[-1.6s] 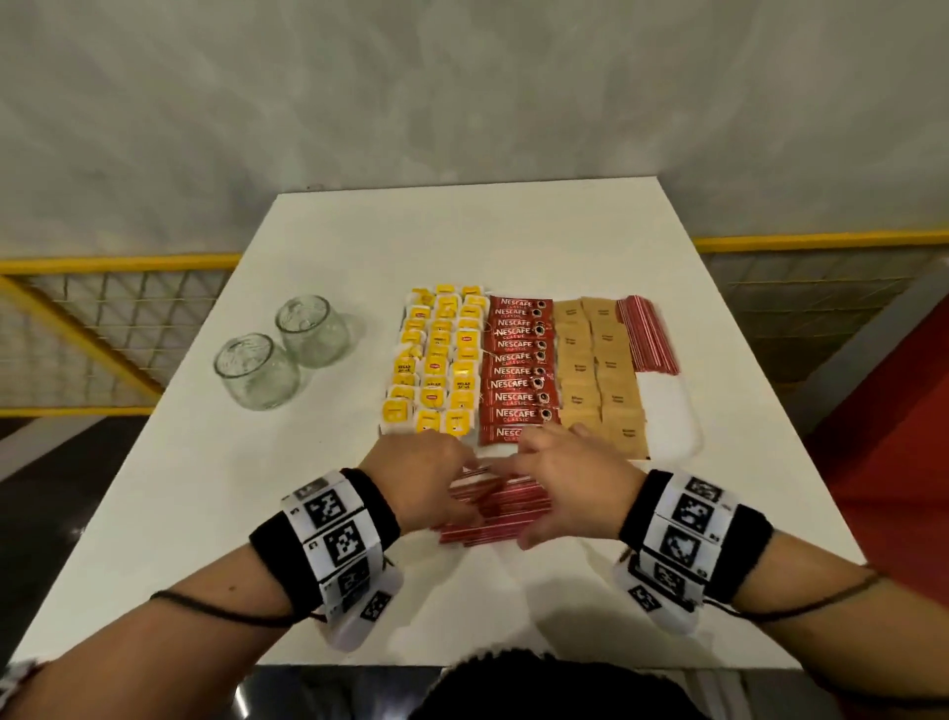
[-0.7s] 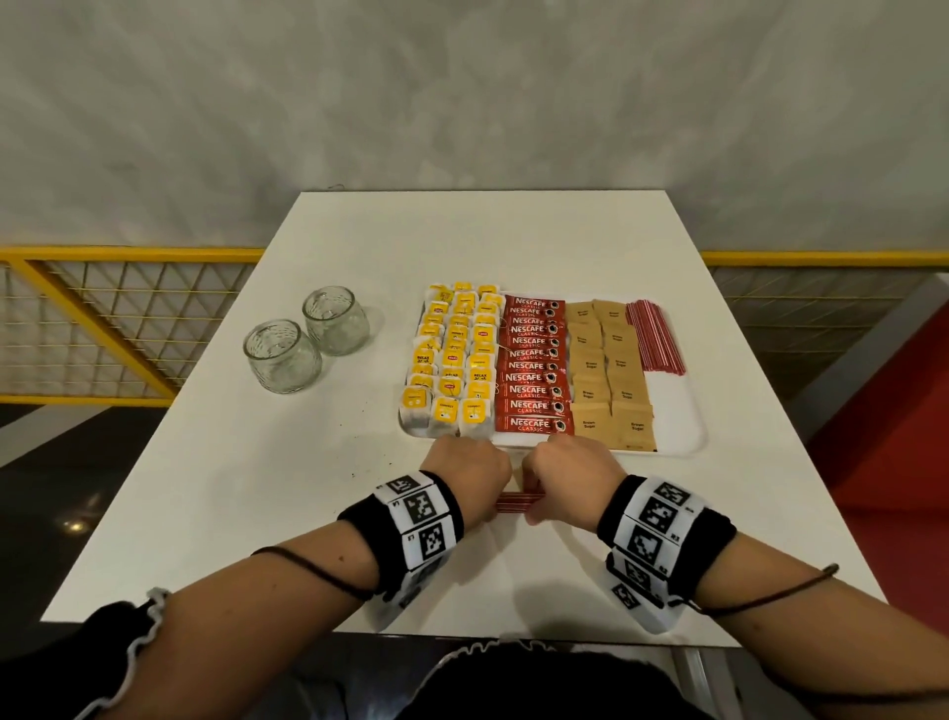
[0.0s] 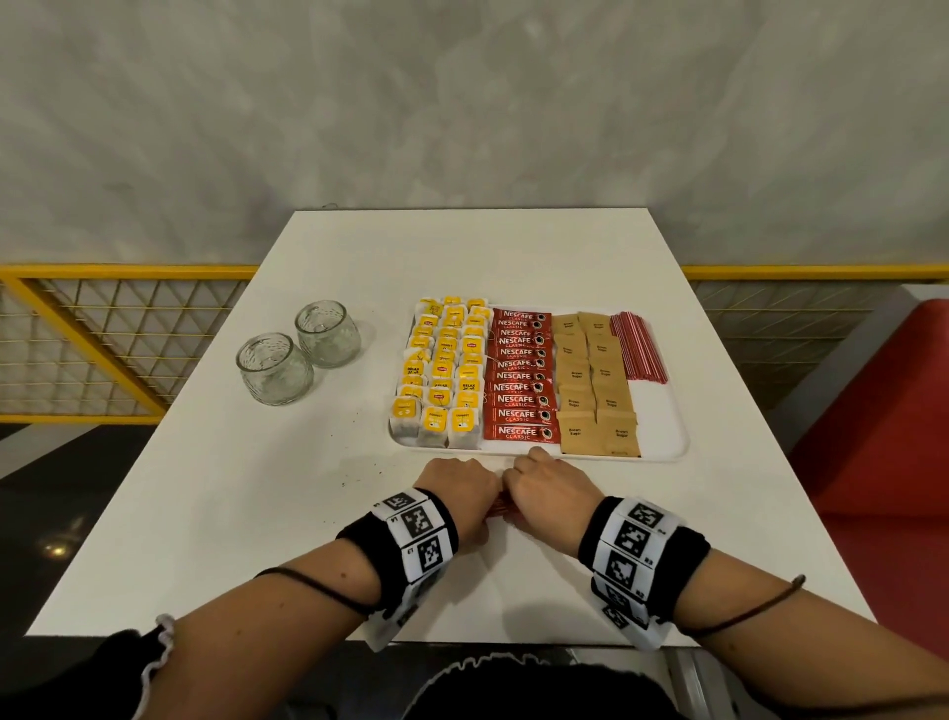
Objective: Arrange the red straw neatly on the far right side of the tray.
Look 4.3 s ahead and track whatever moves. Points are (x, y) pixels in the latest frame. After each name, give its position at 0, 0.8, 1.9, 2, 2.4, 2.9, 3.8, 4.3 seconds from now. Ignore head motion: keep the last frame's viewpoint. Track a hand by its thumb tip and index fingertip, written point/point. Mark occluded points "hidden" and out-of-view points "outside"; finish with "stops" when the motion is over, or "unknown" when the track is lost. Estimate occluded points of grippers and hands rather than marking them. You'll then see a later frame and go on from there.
bundle of red straws: (503, 505) (517, 495) (500, 379) (512, 379) (504, 369) (512, 364) (550, 385) (543, 392)
left hand: (482, 514)/(476, 492) (489, 493)/(485, 484) (521, 369)/(529, 375) (533, 372)/(541, 379) (531, 369)/(537, 375) (539, 373)/(547, 379) (555, 402)/(558, 422) (554, 390)/(535, 383)
right hand: (503, 506)/(508, 481) (505, 507)/(515, 512) (510, 465)/(509, 306) (508, 447)/(512, 295) (509, 445)/(530, 286) (504, 434)/(529, 291) (555, 308)/(522, 311) (558, 356)/(597, 401)

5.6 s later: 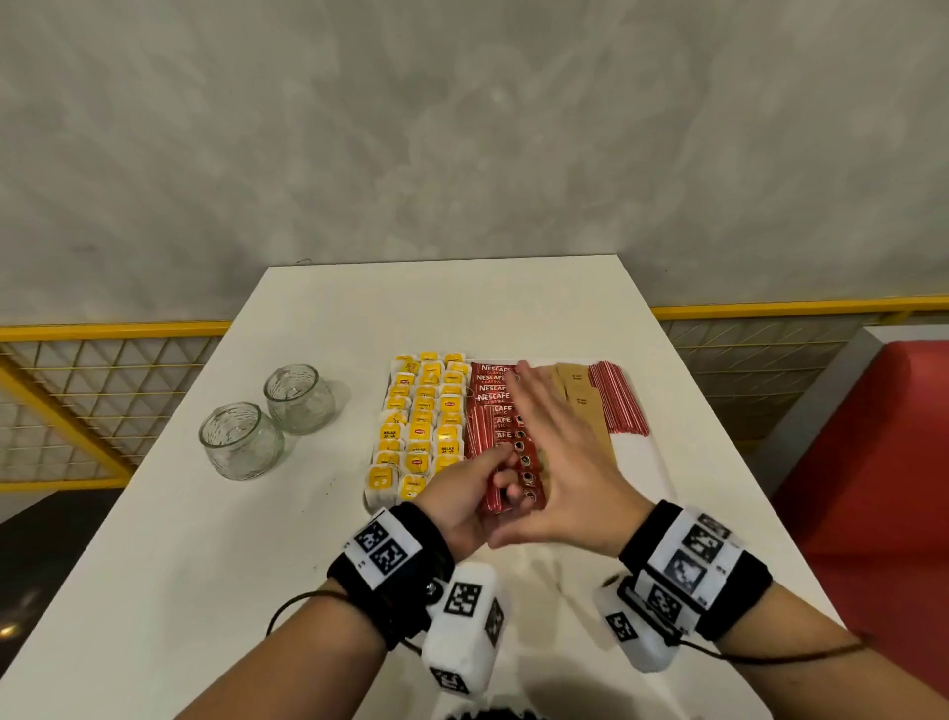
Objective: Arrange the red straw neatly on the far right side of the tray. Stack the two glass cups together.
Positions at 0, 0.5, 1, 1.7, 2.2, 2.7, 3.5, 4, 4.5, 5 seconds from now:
bundle of red straws: (488, 457) (563, 429) (642, 444) (641, 468) (638, 470) (641, 399) stops
white tray of sachets: (512, 436) (512, 436) (512, 436) (512, 436) (512, 436) (512, 436) (512, 436) (510, 438) (526, 401) (539, 379)
left hand: (516, 445)/(517, 461) (580, 450)/(575, 462) (660, 451)/(643, 438) (643, 456)/(632, 420) (653, 502)/(627, 417) (645, 508)/(623, 415) (445, 532)/(357, 432) (428, 526)/(354, 433) (462, 477)/(394, 385) (474, 448)/(408, 368)
right hand: (485, 532)/(508, 369) (555, 418)/(543, 425) (633, 415)/(635, 426) (644, 436)/(646, 399) (646, 495)/(639, 423) (651, 512)/(645, 426) (582, 518)/(600, 438) (593, 535)/(639, 407) (614, 473)/(660, 363) (621, 443)/(662, 347)

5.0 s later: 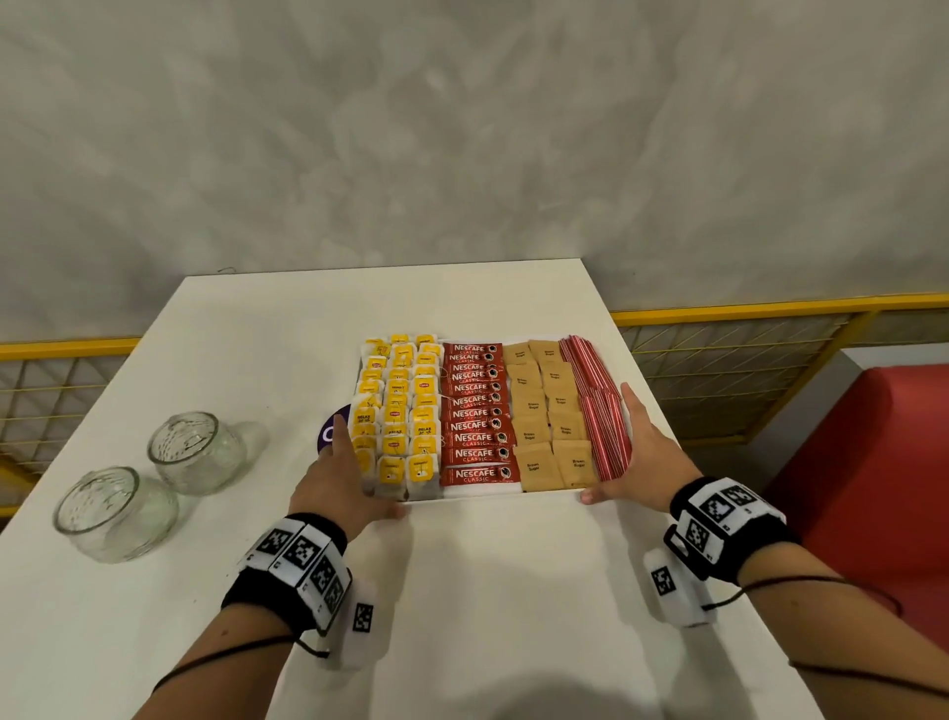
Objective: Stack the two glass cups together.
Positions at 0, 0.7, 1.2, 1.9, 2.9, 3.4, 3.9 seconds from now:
glass mug: (116, 514) (140, 499) (176, 509) (283, 516) (335, 507) (379, 446) (378, 442)
glass mug: (197, 453) (197, 453) (197, 453) (197, 453) (212, 446) (291, 373) (293, 371)
left hand: (407, 509)/(331, 413) (109, 516)/(99, 522) (47, 488)/(106, 494) (142, 534)/(147, 542) (173, 433)/(182, 432) (257, 370)/(268, 374) (270, 363)/(271, 352)
right hand: (576, 500)/(623, 381) (284, 586)/(279, 549) (99, 643)/(95, 614) (232, 579)/(253, 590) (311, 527)/(314, 552) (358, 464)/(353, 485) (357, 453)/(355, 478)

